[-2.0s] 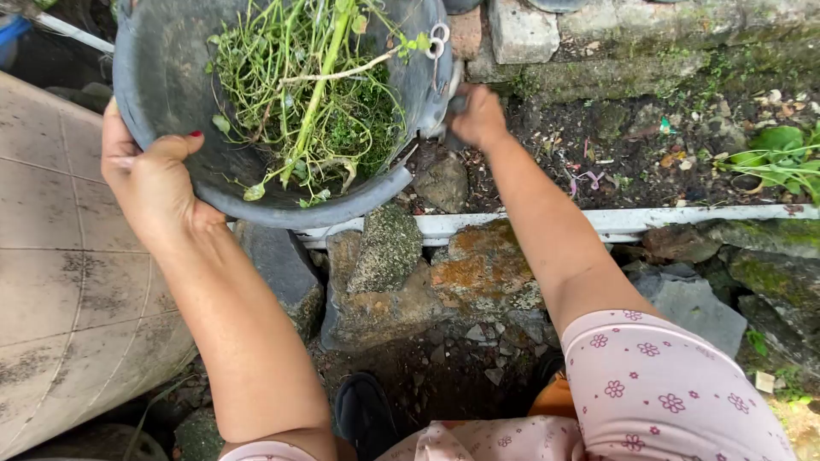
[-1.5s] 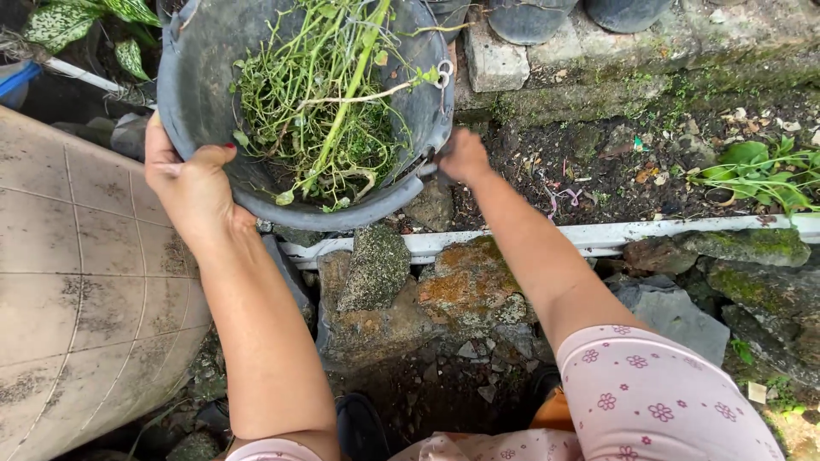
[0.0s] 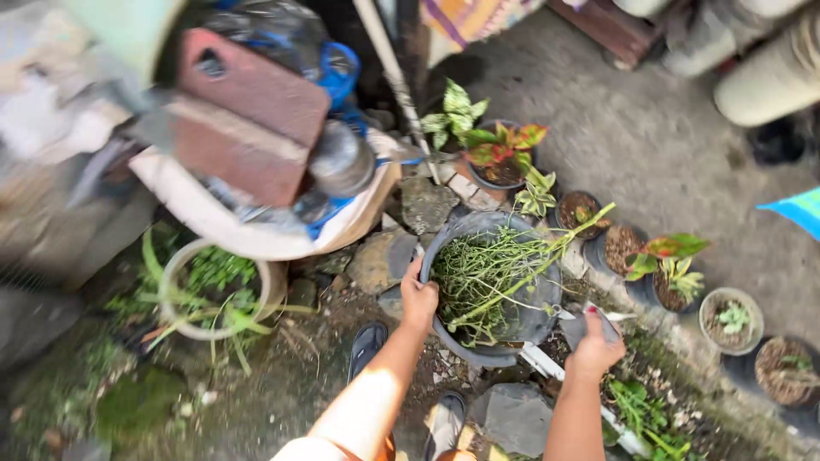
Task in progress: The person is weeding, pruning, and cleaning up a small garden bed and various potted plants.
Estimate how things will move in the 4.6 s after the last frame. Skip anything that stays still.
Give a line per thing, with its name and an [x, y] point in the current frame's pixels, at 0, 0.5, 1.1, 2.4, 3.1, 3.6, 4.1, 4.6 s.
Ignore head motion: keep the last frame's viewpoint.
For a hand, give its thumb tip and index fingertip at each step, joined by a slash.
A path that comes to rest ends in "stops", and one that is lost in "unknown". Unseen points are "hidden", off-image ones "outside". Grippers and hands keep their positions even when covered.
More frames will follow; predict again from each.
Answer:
gray plastic bucket with broken rim, holding plant cuttings: [492, 287] [316, 318] outside [57, 195] [23, 215] [29, 232] [32, 272] outside
bunch of gray and white plastic scraps: [583, 328] [416, 323] [16, 437] [324, 147] [254, 106] [234, 76] outside hidden
left hand: [431, 288]/[430, 257] [247, 361]/[221, 334] outside outside outside outside outside outside
right hand: [590, 312]/[597, 311] [411, 305]/[420, 307] outside [317, 119]/[323, 120] [234, 93]/[256, 88] [217, 63]/[225, 52] outside outside

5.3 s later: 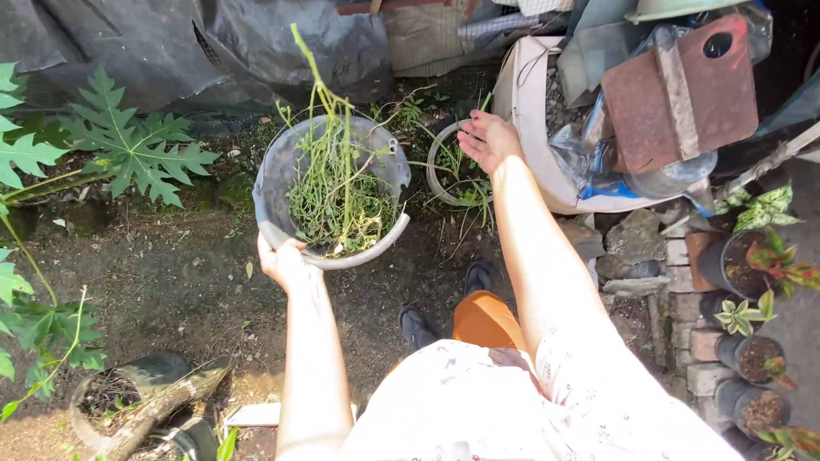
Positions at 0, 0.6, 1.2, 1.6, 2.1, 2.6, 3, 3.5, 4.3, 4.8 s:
gray plastic bucket with broken rim, holding plant cuttings: [332, 192] [319, 197] [321, 171] [341, 181] [356, 186] [352, 191] [350, 205] stops
left hand: [300, 247]/[264, 222] [282, 242]/[259, 217] [271, 186]/[270, 155] [297, 193]/[297, 167] [319, 187]/[324, 164] [316, 186]/[313, 161] [385, 231]/[395, 209] [428, 230]/[429, 199] [444, 231]/[435, 197] [434, 218]/[435, 202]
right hand: [477, 120]/[473, 111] [460, 166]/[456, 158] [432, 205]/[434, 199] [486, 209]/[484, 204] [506, 213]/[504, 210] [489, 222]/[493, 214] [495, 225]/[492, 217] [486, 210]/[484, 203] [483, 212]/[487, 202] [482, 209]/[481, 199]

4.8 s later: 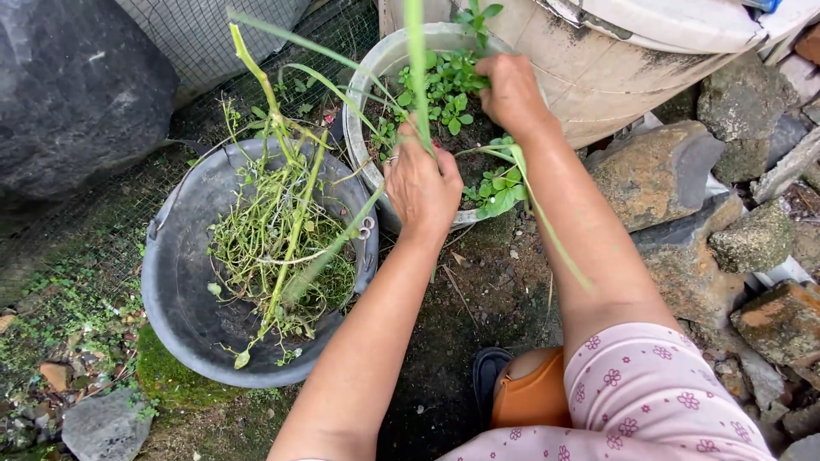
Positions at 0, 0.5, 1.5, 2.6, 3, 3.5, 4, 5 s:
bunch of tall leafy green weeds: [466, 67] [463, 72] [489, 47] [461, 44] [428, 64] [451, 63] [506, 28] [220, 270]
left hand: [438, 150]/[418, 113] [424, 141]/[406, 115] [422, 140]/[405, 113] [417, 144]/[401, 114] [415, 143]/[398, 111] [416, 142]/[397, 109] [425, 142]/[407, 109] [411, 129]/[395, 104]
right hand: [487, 88]/[475, 70] [457, 128]/[458, 87] [487, 58]/[495, 46] [427, 101]/[458, 71] [436, 96]/[439, 80] [452, 89]/[466, 73] [506, 24]/outside [440, 74]/[428, 53]

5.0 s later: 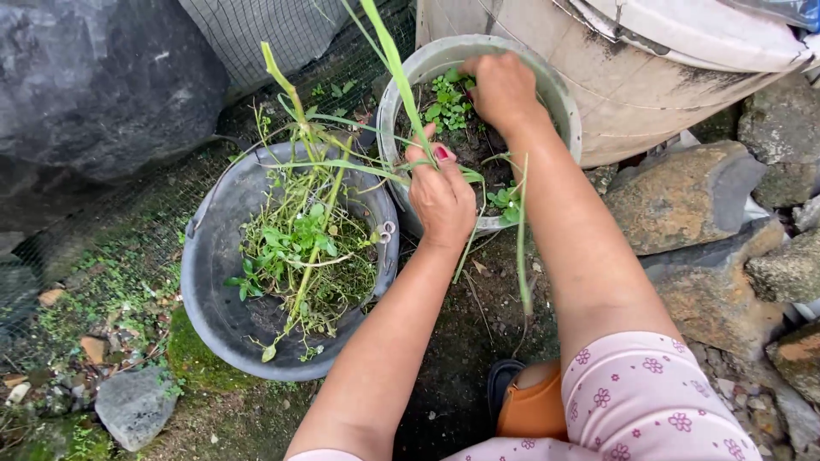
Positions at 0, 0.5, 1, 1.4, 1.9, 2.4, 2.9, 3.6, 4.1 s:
handful of small green weeds: [451, 95] [452, 101] [484, 69] [428, 92] [441, 71] [453, 67] [429, 94] [591, 119] [612, 95]
left hand: [442, 151]/[427, 126] [433, 153]/[420, 126] [426, 155]/[413, 126] [428, 152]/[415, 126] [426, 156]/[411, 130] [424, 156]/[408, 129] [417, 151]/[398, 128] [476, 227]/[470, 208] [525, 179]/[550, 148]
right hand: [474, 92]/[463, 72] [459, 117]/[462, 95] [473, 74]/[476, 69] [438, 102]/[436, 84] [449, 80]/[446, 61] [449, 80]/[450, 70] [434, 106]/[433, 90] [581, 148]/[566, 124] [596, 123]/[590, 114]

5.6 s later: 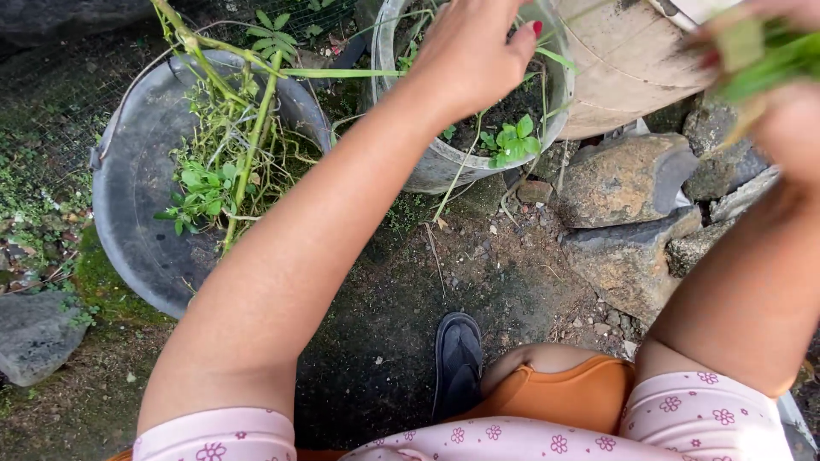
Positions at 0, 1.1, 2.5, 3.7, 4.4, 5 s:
gray plastic bucket with broken rim, holding plant cuttings: [211, 186] [211, 186] [211, 186] [211, 186] [211, 186] [312, 158]
bunch of tall leafy green weeds: [205, 192] [205, 192] [205, 192] [205, 192] [205, 192] [281, 180]
handful of small green weeds: [766, 61] [564, 89] [483, 95] [469, 41] [466, 12] [313, 172]
left hand: [533, 36]/outside [429, 119]/[458, 89] [396, 57]/[424, 20] [414, 87]/[417, 61] [289, 107]/[300, 61] [220, 180]/[213, 162]
right hand: [769, 98]/[734, 68] [547, 113]/[543, 102] [472, 98]/[467, 92] [452, 51]/[458, 47] [459, 14]/[438, 7] [334, 211]/[301, 177]

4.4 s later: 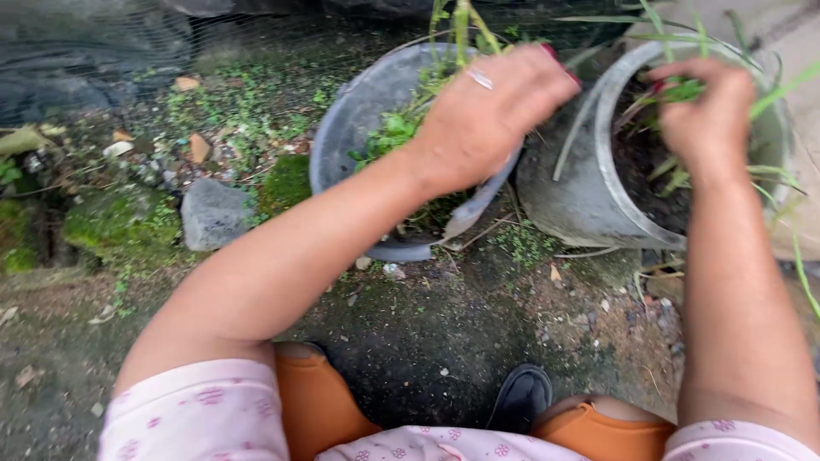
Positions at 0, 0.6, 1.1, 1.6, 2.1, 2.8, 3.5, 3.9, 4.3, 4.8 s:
gray plastic bucket with broken rim, holding plant cuttings: [413, 151] [474, 153] [319, 111] [87, 180] [91, 155] stops
bunch of tall leafy green weeds: [391, 136] [437, 159] [278, 113] [69, 177] [70, 171] [36, 115] stops
handful of small green weeds: [679, 91] [475, 164] [322, 80] [103, 138] [95, 135] [81, 95] stops
crumpled black plastic scrap with dry leaves: hidden hidden hidden [385, 144] [385, 144] [392, 133] [459, 110] [489, 115] [500, 96] [443, 112]
left hand: [527, 108]/[569, 78] [387, 138]/[385, 122] [221, 105]/[217, 84] outside [13, 202]/outside [45, 132]/outside [175, 89]/[173, 51] [205, 80]/[211, 51] [215, 74]/[224, 49] [378, 193]/[377, 158]
right hand: [676, 91]/[660, 78] [474, 205]/[458, 166] [326, 136]/[312, 101] [150, 222]/[118, 167] [154, 211]/[124, 165] [382, 175]/[382, 151] [480, 131]/[475, 88] [456, 156]/[460, 95] [506, 101]/[523, 81] [444, 134]/[454, 97]

